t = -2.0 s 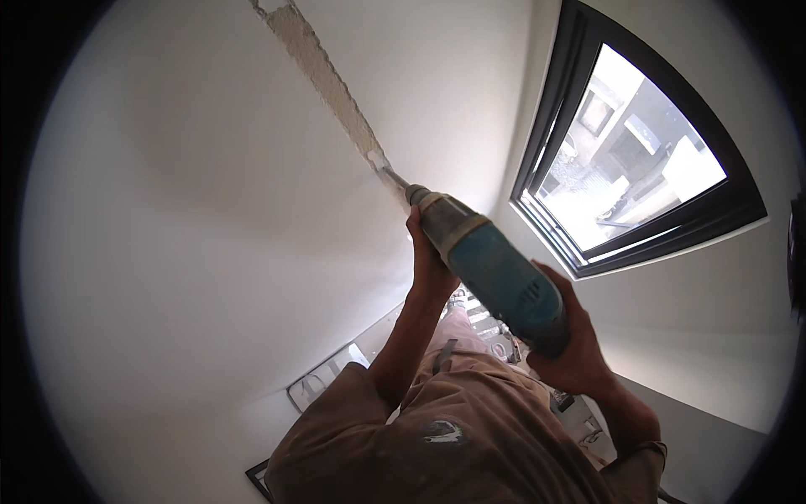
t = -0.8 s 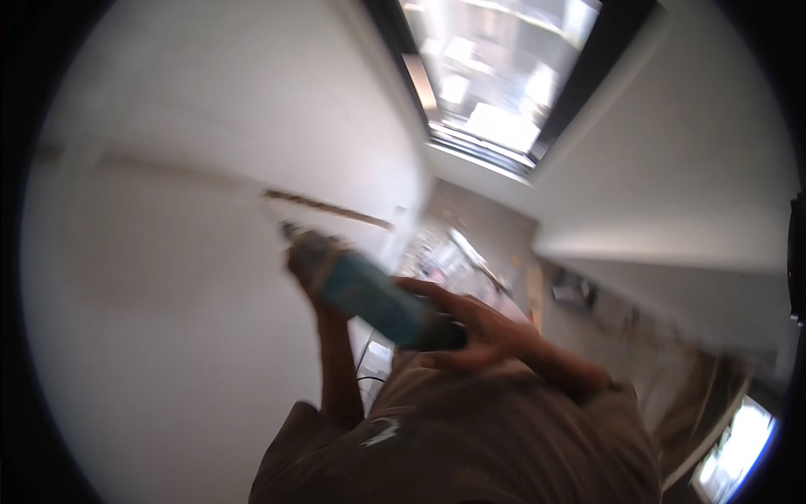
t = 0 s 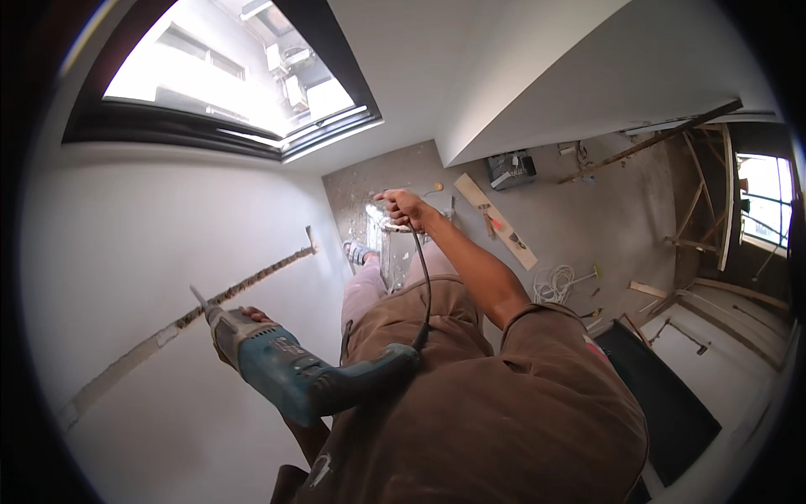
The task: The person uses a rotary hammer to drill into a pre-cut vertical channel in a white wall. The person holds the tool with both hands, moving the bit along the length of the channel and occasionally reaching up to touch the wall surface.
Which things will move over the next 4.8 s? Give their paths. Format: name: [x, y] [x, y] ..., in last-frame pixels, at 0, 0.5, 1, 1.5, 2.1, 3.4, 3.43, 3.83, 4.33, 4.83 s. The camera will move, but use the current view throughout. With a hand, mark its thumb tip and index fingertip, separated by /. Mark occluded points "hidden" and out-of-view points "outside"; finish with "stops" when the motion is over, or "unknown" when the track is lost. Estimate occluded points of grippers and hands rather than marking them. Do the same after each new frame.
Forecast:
teal rotary hammer with chisel bit: [277, 363] [286, 332] [301, 311] [303, 298] [272, 334] [251, 342] [249, 342] [239, 329] [242, 342] [246, 328]
black power cord: [424, 271] [398, 253] [394, 245] [394, 228] [374, 230] hidden hidden hidden hidden hidden
left hand: [216, 337]/[238, 306] [227, 336]/[245, 309] [240, 308]/[261, 288] [244, 295]/[263, 277] [236, 323]/[249, 316] [208, 352]/[212, 325] [206, 352]/[210, 326] [203, 343]/[207, 315] [204, 352]/[207, 324] [210, 338]/[213, 308]
right hand: [389, 196]/[382, 198] [370, 193]/[372, 197] [374, 178]/[370, 178] [373, 170]/[366, 168] [323, 191]/[321, 179] [326, 350]/[265, 315] [324, 349]/[262, 318] [304, 345]/[244, 306] [307, 355]/[247, 318] [313, 367]/[264, 308]

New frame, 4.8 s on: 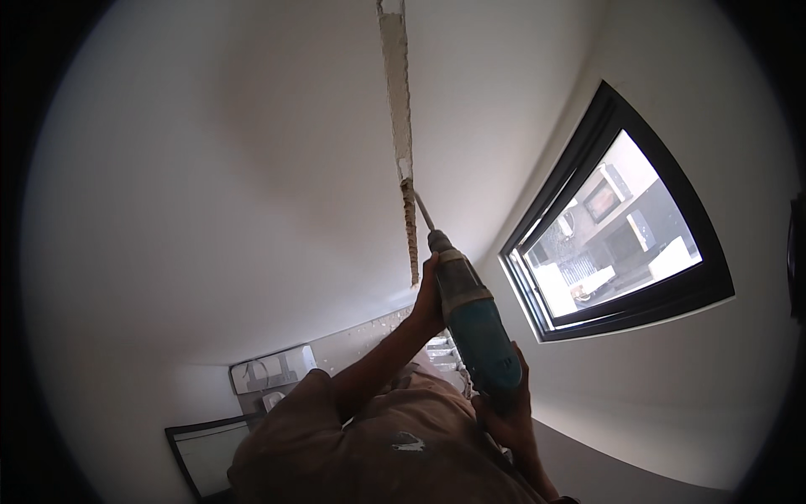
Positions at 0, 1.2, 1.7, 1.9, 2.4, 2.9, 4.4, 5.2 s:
teal rotary hammer with chisel bit: [474, 318] [481, 340] [517, 353] [542, 359] [553, 364] [504, 349] [420, 285] [483, 301]
left hand: [433, 254]/[464, 263] [433, 279]/[461, 283] [480, 280]/[498, 283] [517, 291]/[525, 294] [547, 297]/[551, 299] [470, 275]/[494, 284] [393, 220]/[429, 233] [441, 236]/[465, 245]
right hand: [476, 399]/[510, 348] [486, 414]/[516, 367] [510, 411]/[522, 389] [539, 419]/[546, 396] [537, 426]/[552, 392] [503, 424]/[528, 382] [433, 358]/[461, 289] [499, 383]/[514, 343]

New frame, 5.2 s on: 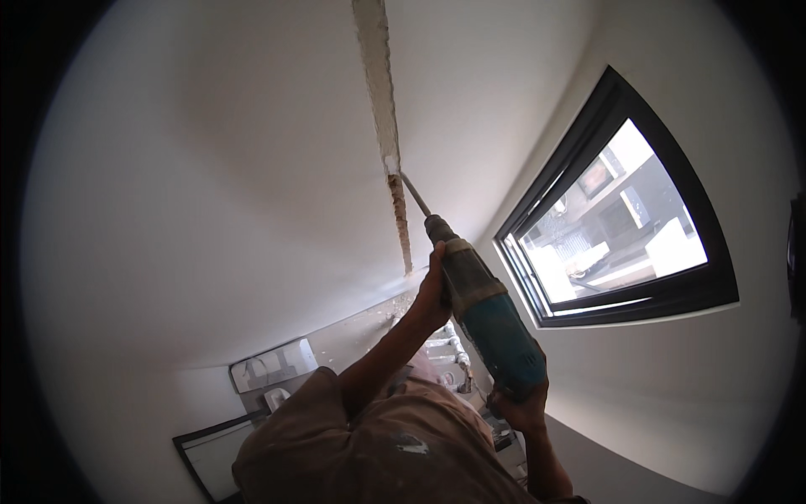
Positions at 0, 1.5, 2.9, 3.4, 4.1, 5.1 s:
teal rotary hammer with chisel bit: [486, 311] [479, 317] [453, 315] [477, 271] [499, 305] [504, 308]
left hand: [439, 243]/[465, 249] [434, 246]/[461, 252] [403, 243]/[441, 249] [406, 207]/[450, 212] [440, 231]/[470, 237] [443, 235]/[476, 243]
right hand: [503, 393]/[518, 352] [492, 391]/[519, 341] [469, 404]/[500, 343] [509, 369]/[532, 287] [513, 390]/[533, 335] [526, 401]/[546, 346]

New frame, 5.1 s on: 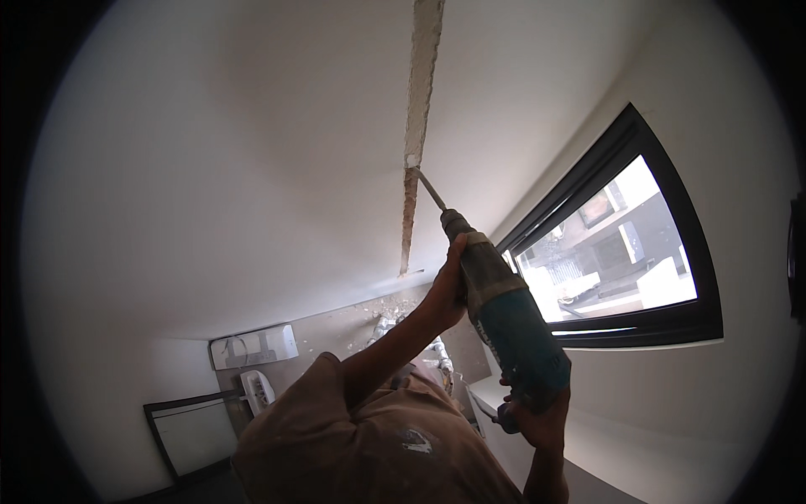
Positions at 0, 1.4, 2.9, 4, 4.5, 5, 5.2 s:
teal rotary hammer with chisel bit: [505, 311] [509, 254] [555, 236] [476, 325] [478, 303] [501, 250] [506, 305]
black power cord: hidden [510, 396] [526, 375] hidden hidden [507, 391] [485, 418]
left hand: [456, 234]/[485, 247] [425, 191]/[471, 193] [471, 170]/[508, 184] [436, 243]/[464, 254] [427, 223]/[464, 234] [421, 182]/[474, 184] [444, 224]/[481, 235]
right hand: [516, 403]/[540, 353] [538, 342]/[560, 259] [589, 313]/[605, 249] [475, 408]/[521, 365] [490, 398]/[535, 339] [548, 355]/[568, 261] [520, 400]/[558, 338]

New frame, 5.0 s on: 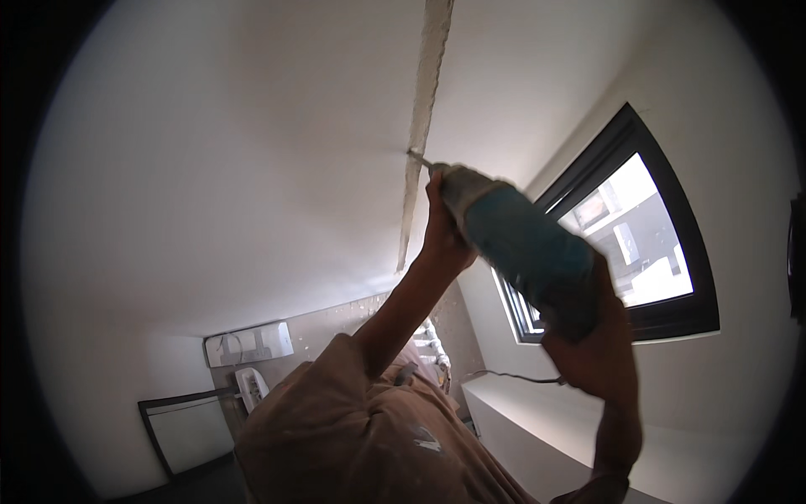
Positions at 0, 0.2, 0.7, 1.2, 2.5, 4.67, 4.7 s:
teal rotary hammer with chisel bit: [511, 237] [513, 293] [514, 296] [547, 258] [549, 216] [446, 361] [446, 360]
black power cord: [516, 377] [492, 406] [478, 391] [516, 371] [517, 387] hidden hidden
left hand: [432, 171]/[483, 174] [453, 213]/[488, 225] [466, 217]/[494, 232] [479, 181]/[513, 198] [463, 154]/[514, 169] [419, 311]/[434, 339] [418, 311]/[435, 338]
right hand: [558, 338]/[576, 246] [528, 388]/[564, 325] [516, 385]/[550, 338] [572, 353]/[606, 305] [590, 304]/[623, 229] [469, 411]/[484, 371] [468, 409]/[483, 370]

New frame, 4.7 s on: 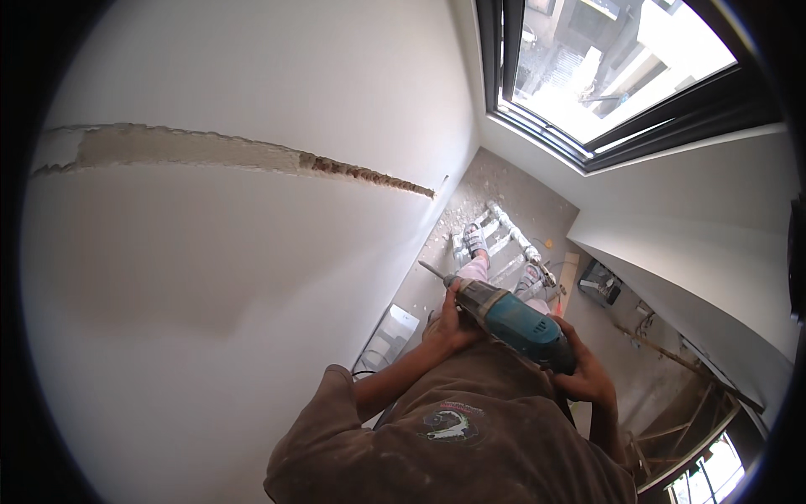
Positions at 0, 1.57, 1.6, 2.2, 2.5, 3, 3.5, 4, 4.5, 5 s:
teal rotary hammer with chisel bit: [513, 320] [530, 326] [531, 326] [536, 351] [532, 350] [501, 334] [470, 336] [470, 328] [439, 332] [522, 332]
left hand: [457, 279]/[494, 287] [469, 283]/[507, 287] [471, 285]/[508, 289] [473, 316]/[507, 307] [456, 315]/[496, 299] [397, 282]/[446, 255] [370, 277]/[415, 259] [368, 266]/[414, 253] [334, 263]/[391, 245] [380, 250]/[443, 221]
right hand: [555, 375]/[552, 319] [564, 377]/[566, 329] [565, 379]/[567, 331] [577, 399]/[581, 358] [572, 397]/[581, 352] [543, 393]/[570, 342] [524, 396]/[534, 342] [519, 389]/[529, 330] [525, 418]/[517, 360] [596, 419]/[617, 362]

